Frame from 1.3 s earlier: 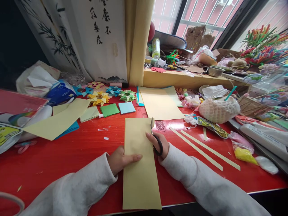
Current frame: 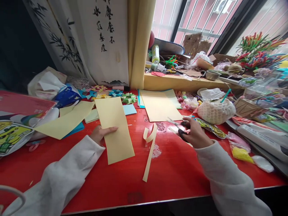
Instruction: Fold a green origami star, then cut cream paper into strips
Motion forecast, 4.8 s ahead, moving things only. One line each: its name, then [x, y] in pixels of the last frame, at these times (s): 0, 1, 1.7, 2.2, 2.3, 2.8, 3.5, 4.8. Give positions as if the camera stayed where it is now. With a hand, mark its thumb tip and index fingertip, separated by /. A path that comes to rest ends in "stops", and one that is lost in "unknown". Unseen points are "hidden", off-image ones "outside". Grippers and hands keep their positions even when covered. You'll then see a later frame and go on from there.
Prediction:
black-handled scissors: [179, 128] [180, 141] stops
cream paper sheet: [115, 130] [117, 133] [118, 134] [119, 134] [120, 135] [125, 143] [126, 139] [109, 154]
cream paper sheet: hidden hidden hidden hidden hidden hidden [143, 144] [133, 160]
cream paper strips: [151, 148] [150, 156] [215, 119] [204, 141] stops
left hand: [119, 127]/[118, 123] [121, 129]/[122, 127] [122, 130]/[122, 128] [122, 131]/[124, 129] [123, 131]/[124, 129] [126, 135]/[128, 135] [118, 129]/[115, 131] [117, 127]/[118, 132]
right hand: [177, 131]/[182, 119] [154, 143]/[151, 142] [216, 115]/[215, 116] [204, 137]/[205, 134] [202, 137]/[201, 132] [133, 135]/[134, 138] [145, 129]/[148, 136] [114, 121]/[115, 123]

